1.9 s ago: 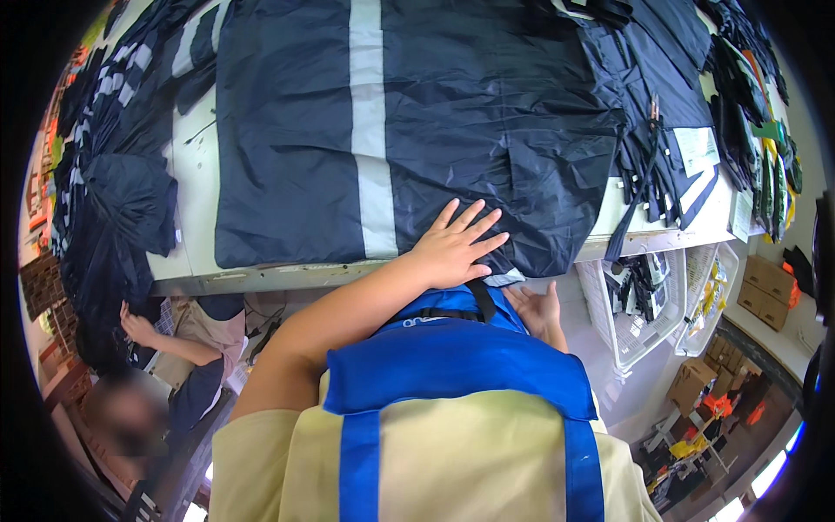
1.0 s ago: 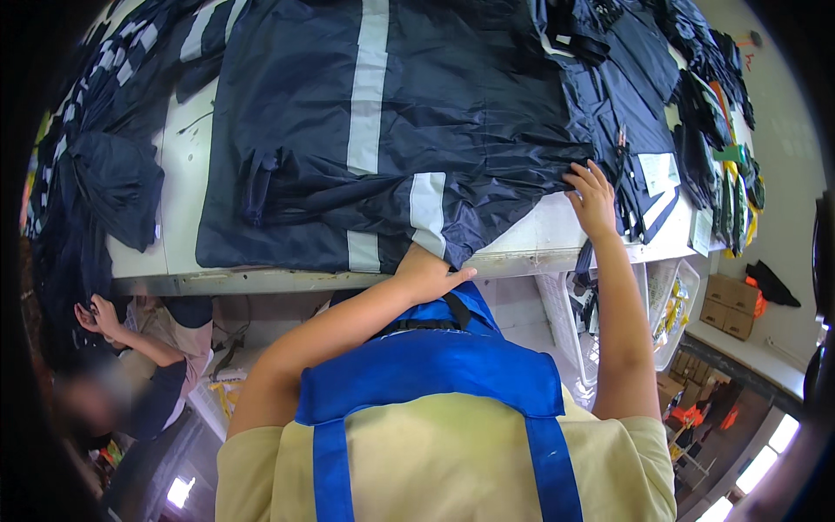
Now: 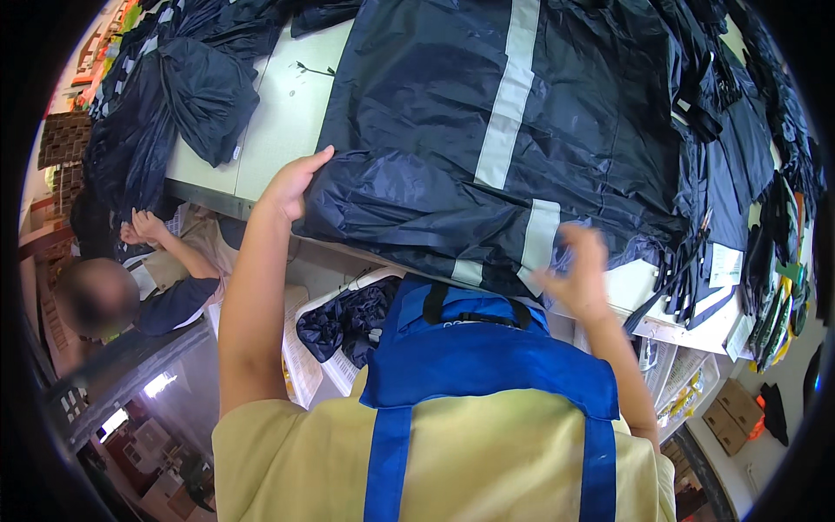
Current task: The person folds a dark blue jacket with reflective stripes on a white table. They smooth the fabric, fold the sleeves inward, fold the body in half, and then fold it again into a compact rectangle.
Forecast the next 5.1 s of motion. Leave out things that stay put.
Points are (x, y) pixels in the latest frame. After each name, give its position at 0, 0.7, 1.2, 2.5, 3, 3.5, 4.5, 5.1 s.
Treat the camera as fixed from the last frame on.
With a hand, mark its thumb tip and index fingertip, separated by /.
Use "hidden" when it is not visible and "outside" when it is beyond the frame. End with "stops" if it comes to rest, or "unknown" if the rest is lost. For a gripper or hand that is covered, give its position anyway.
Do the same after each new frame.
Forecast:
dark blue jacket with reflective stripes: (502, 150) (503, 157) (501, 150) (493, 160) (485, 168) (481, 156) (508, 137) (516, 160)
left hand: (328, 145)/(344, 159) (316, 170)/(311, 138) (322, 138)/(325, 123) (304, 238)/(305, 231) (326, 180)/(320, 172) (304, 55)/(309, 60) (589, 6)/(577, 29) (427, 47)/(441, 47)
right hand: (553, 268)/(566, 228) (528, 252)/(561, 223) (529, 262)/(557, 231) (577, 308)/(578, 294) (578, 207)/(590, 210) (584, 221)/(592, 219) (576, 87)/(577, 76) (570, 146)/(580, 129)

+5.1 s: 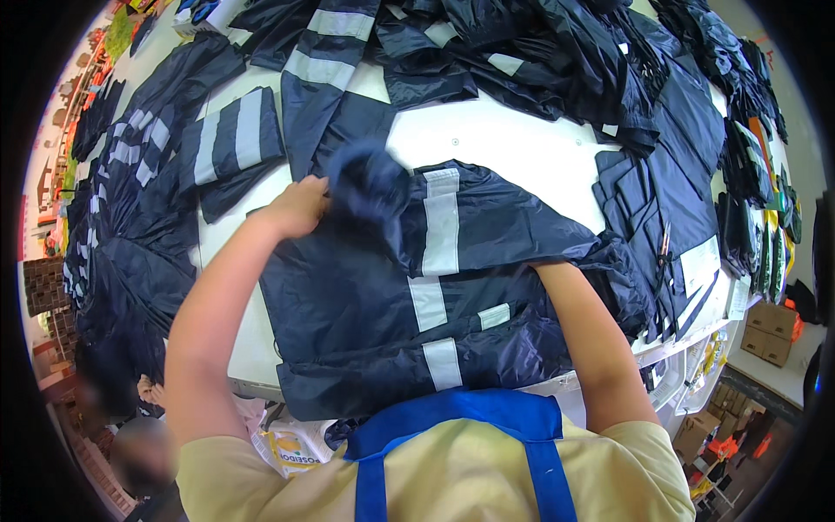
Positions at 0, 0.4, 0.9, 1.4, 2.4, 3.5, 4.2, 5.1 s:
dark blue jacket with reflective stripes: (450, 281) (446, 285) (447, 293) (470, 283) (399, 279) (408, 289) (390, 294) (422, 321)
left hand: (324, 211)/(337, 202) (326, 275)/(316, 211) (380, 207)/(386, 182) (495, 166)/(480, 171) (253, 255)/(258, 243) (314, 303)/(316, 291) (238, 232)/(216, 229) (374, 289)/(400, 242)
right hand: (501, 227)/(506, 201) (501, 226)/(506, 213) (524, 314)/(518, 292) (617, 275)/(616, 267) (489, 210)/(498, 168) (490, 207)/(499, 167) unknown

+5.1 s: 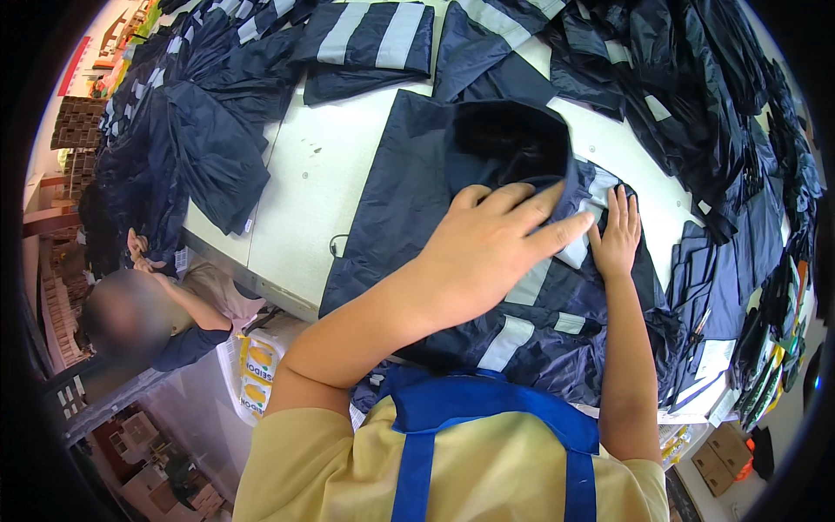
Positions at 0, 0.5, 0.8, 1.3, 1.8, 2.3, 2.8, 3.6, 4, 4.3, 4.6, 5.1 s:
dark blue jacket with reflective stripes: (509, 294) (504, 251) (515, 245) (513, 245) (491, 293) (508, 280) (513, 268) (519, 238) (514, 249) (498, 301) (508, 310) (524, 315)
left hand: (530, 242)/(586, 213) (355, 159)/(369, 149) (430, 106)/(440, 89) (431, 112)/(441, 94) (362, 175)/(362, 176) (391, 272)/(399, 254) (401, 187)/(373, 151) (448, 96)/(458, 85) (432, 93)/(438, 92) (347, 280)/(347, 278) (407, 296)/(414, 262) (405, 273)/(414, 238)
right hand: (592, 220)/(614, 190) (594, 222)/(618, 192) (623, 215)/(632, 196) (630, 211)/(634, 192) (643, 322)/(644, 319) (557, 328)/(565, 311) (584, 291)/(606, 266) (629, 210)/(633, 197) (656, 221)/(658, 209) (577, 392)/(579, 390) (561, 380)/(561, 378) (666, 334)/(666, 326)

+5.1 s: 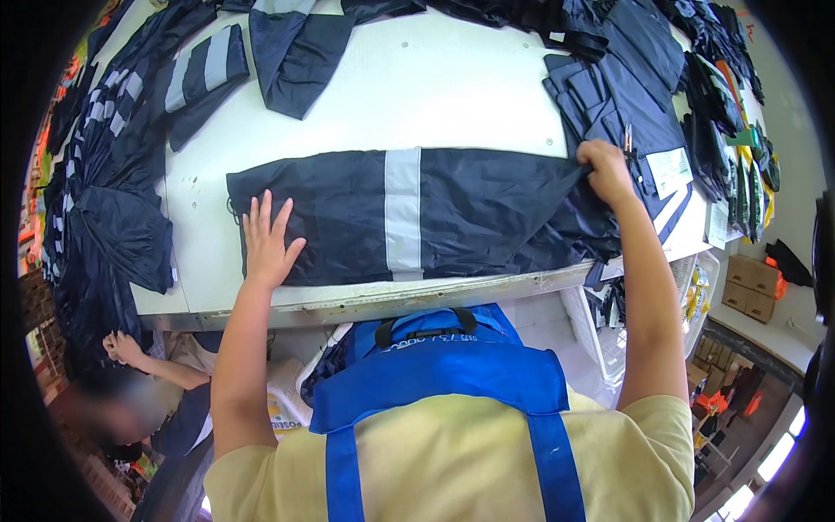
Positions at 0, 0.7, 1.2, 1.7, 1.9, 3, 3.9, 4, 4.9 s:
dark blue jacket with reflective stripes: (424, 215) (411, 205) (393, 209) (458, 192) (467, 185) (453, 188) (450, 258) (450, 258) (549, 200)
folded dark blue trousers with two reflective stripes: (202, 76) (202, 76) (202, 76) (202, 76) (202, 76) (262, 187) (293, 201) (405, 178) (423, 194)
left hand: (302, 236)/(291, 200) (316, 238)/(303, 200) (268, 228)/(259, 222) (461, 246)/(432, 189) (446, 278)/(454, 245) (261, 174)/(237, 156) (308, 257)/(329, 228) (438, 305)/(444, 279) (419, 246)/(418, 200)
right hand: (594, 167)/(588, 159) (464, 238)/(464, 198) (311, 199)/(334, 170) (472, 159)/(474, 138) (415, 196)/(422, 156) (428, 192)/(431, 151) (370, 188)/(349, 124) (472, 146)/(446, 102) (569, 165)/(599, 139)

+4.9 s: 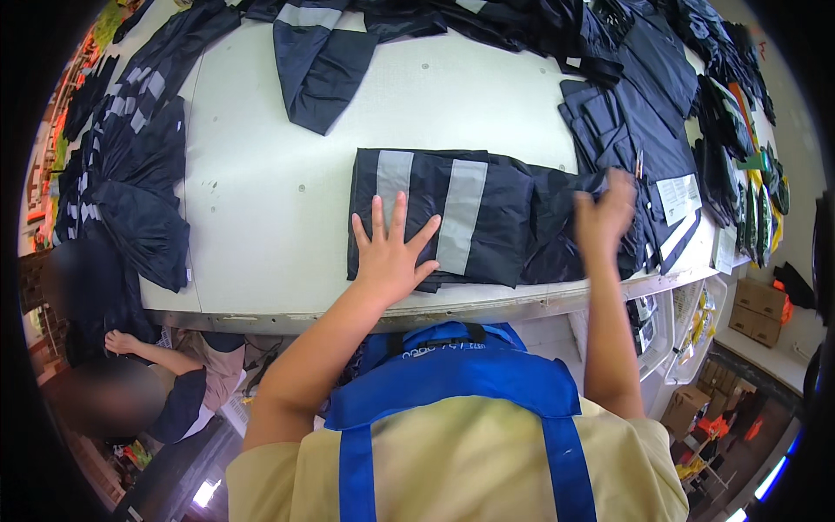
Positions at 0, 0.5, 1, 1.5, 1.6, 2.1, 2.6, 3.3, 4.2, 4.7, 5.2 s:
dark blue jacket with reflective stripes: (561, 228) (611, 215) (539, 188) (513, 213) (512, 217) (516, 222) (514, 223) (515, 223) (524, 189) (544, 250) (585, 290)
folded dark blue trousers with two reflective stripes: (441, 215) (446, 199) hidden hidden hidden hidden hidden hidden hidden hidden hidden
left hand: (433, 265)/(436, 222) (503, 268)/(533, 240) (509, 230)/(528, 194) (438, 260)/(456, 252) (430, 264)/(454, 256) (421, 250)/(432, 235) (499, 307)/(524, 287) (522, 303)/(538, 289) (497, 248)/(490, 221) (533, 314)/(534, 298) (588, 186)/(580, 187)
right hand: (583, 194)/(613, 170) (674, 224)/(676, 193) (535, 272)/(531, 221) (497, 318)/(485, 300) (525, 294)/(571, 263) (580, 278)/(578, 269) (581, 275)/(577, 261) (469, 268)/(472, 234) (563, 219)/(568, 173) (501, 330)/(571, 276) (572, 312)/(605, 294)

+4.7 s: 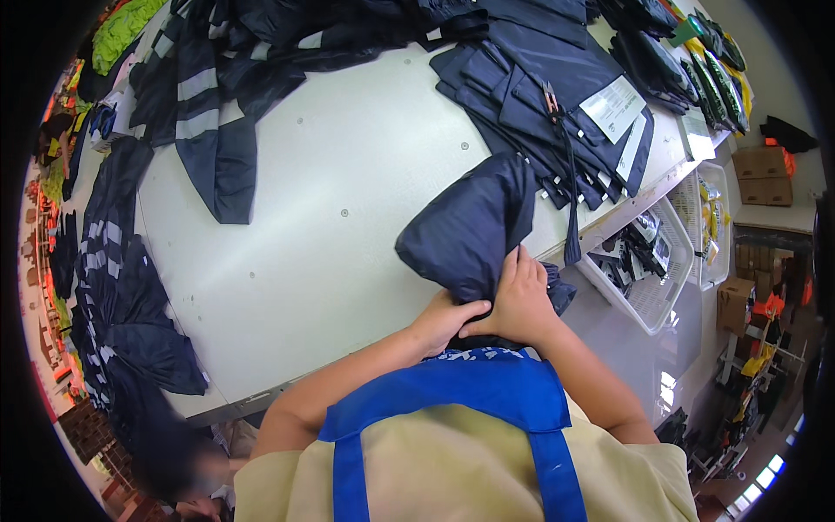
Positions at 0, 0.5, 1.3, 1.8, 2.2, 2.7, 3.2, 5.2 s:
dark blue jacket with reflective stripes: (476, 235) (547, 249) (500, 223) (399, 318) (425, 245) (440, 274) (445, 252) hidden
dark blue storage pouch: hidden (531, 117) (340, 239) (315, 230) (285, 232) (357, 179) (406, 177) (398, 247)
left hand: (487, 304)/(489, 285) (504, 144)/(499, 149) (369, 291)/(359, 267) (341, 276)/(339, 255) (387, 295)/(387, 288) (362, 277)/(331, 246) (410, 321)/(409, 284) (399, 333)/(355, 290)
right hand: (466, 331)/(516, 247) (538, 280)/(572, 243) (515, 282)/(541, 211) (464, 320)/(412, 286) (441, 280)/(425, 208) (422, 262)/(430, 185) (452, 191)/(446, 173) (450, 259)/(466, 232)

